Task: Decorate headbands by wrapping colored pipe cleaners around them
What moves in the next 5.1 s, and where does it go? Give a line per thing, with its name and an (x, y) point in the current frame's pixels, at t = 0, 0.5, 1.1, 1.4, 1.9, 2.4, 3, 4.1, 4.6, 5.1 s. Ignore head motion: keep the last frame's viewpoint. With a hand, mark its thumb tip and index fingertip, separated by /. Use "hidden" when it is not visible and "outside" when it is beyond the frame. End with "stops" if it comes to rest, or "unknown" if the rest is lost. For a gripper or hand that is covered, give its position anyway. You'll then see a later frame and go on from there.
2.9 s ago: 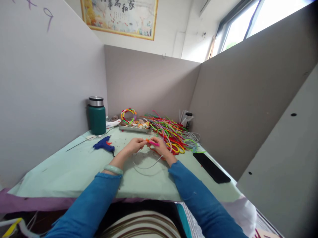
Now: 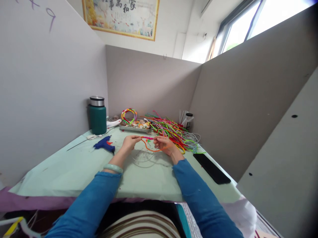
left hand: (143, 138)/(141, 139) (142, 137)/(142, 140) (141, 139)/(141, 141) (140, 139)/(141, 141) (145, 143)/(145, 144) (151, 146)/(150, 147) (150, 142)/(148, 143) (144, 137)/(142, 141) (145, 139)/(144, 141) (150, 147)/(149, 150)
right hand: (157, 140)/(154, 139) (150, 142)/(148, 145) (140, 154)/(142, 152) (143, 152)/(141, 149) (144, 142)/(142, 143) (153, 138)/(152, 141) (148, 143)/(148, 148) (141, 150)/(142, 151) (145, 143)/(143, 144) (153, 138)/(151, 139)

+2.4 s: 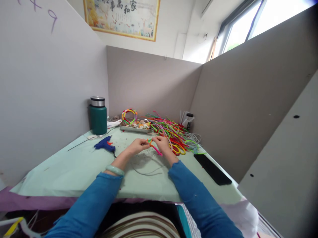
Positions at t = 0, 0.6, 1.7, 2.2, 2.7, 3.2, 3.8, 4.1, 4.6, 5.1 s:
headband with colored pipe cleaners: (151, 145) (152, 144) (147, 140) (145, 141) (151, 145) (152, 145) (144, 141) (145, 140) stops
left hand: (152, 146)/(150, 147) (150, 142)/(149, 143) (145, 137)/(142, 142) (145, 139)/(145, 141) (151, 147)/(149, 150) (150, 144)/(150, 145) (141, 138)/(142, 140) stops
right hand: (154, 138)/(153, 142) (149, 143)/(149, 148) (142, 150)/(143, 151) (145, 144)/(143, 144) (153, 138)/(151, 139) (150, 144)/(149, 146) (147, 142)/(145, 143) (142, 147)/(142, 143) (140, 151)/(141, 144) (145, 144)/(141, 143)

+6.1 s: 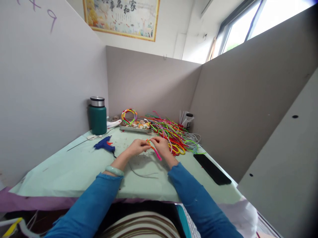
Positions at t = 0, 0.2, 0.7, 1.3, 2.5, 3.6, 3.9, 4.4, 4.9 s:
headband with colored pipe cleaners: (151, 145) (150, 145) (150, 145) (151, 142) (146, 139) (152, 145) (149, 143) (144, 140) (145, 141)
left hand: (151, 147)/(150, 150) (150, 145)/(147, 151) (148, 143)/(146, 148) (147, 141)/(148, 141) (143, 137)/(143, 137) (150, 144)/(150, 143) (144, 139)/(144, 139) (141, 138)/(141, 140) (144, 139)/(144, 139)
right hand: (152, 140)/(150, 140) (153, 138)/(150, 138) (154, 138)/(152, 139) (153, 139)/(152, 144) (144, 145)/(142, 145) (150, 144)/(150, 148) (155, 136)/(153, 139) (144, 146)/(142, 143) (147, 143)/(146, 144)

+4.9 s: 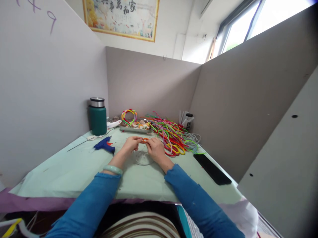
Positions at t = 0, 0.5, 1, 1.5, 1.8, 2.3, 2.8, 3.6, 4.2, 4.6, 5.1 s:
headband with colored pipe cleaners: (145, 141) (145, 141) (150, 145) (151, 145) (149, 143) (145, 141) (146, 140) (148, 142) (151, 144) (149, 144) (147, 144)
left hand: (144, 139)/(144, 140) (143, 139)/(144, 140) (149, 144)/(149, 145) (149, 143)/(149, 142) (143, 140)/(143, 141) (142, 139)/(141, 143) unknown
right hand: (147, 143)/(146, 144) (147, 143)/(145, 143) (151, 140)/(150, 141) (149, 142)/(149, 146) (156, 136)/(153, 138) (145, 147)/(143, 144) (145, 146)/(146, 148) (151, 139)/(149, 139) (148, 144)/(148, 148) (150, 141)/(148, 142) (148, 144)/(145, 142)

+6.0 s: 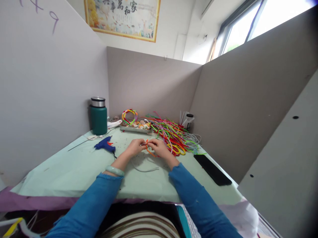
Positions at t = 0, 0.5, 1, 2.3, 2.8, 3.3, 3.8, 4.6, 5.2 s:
right hand: (149, 144)/(146, 145) (150, 144)/(148, 147) (150, 145)/(147, 147) (149, 146)/(147, 147) (149, 147)/(147, 148) (155, 137)/(154, 134) (156, 141)/(155, 142) (146, 147)/(146, 149) (150, 145)/(151, 147)

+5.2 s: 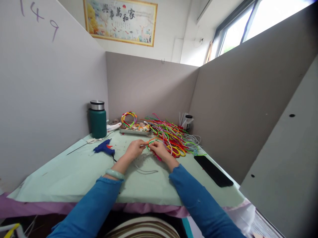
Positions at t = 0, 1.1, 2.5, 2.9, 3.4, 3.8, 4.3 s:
left hand: (145, 147)/(149, 144) (146, 145)/(146, 149) (148, 145)/(145, 152) (147, 144)/(146, 150) (146, 144)/(146, 143) (145, 145)/(148, 144) (147, 145)/(147, 147)

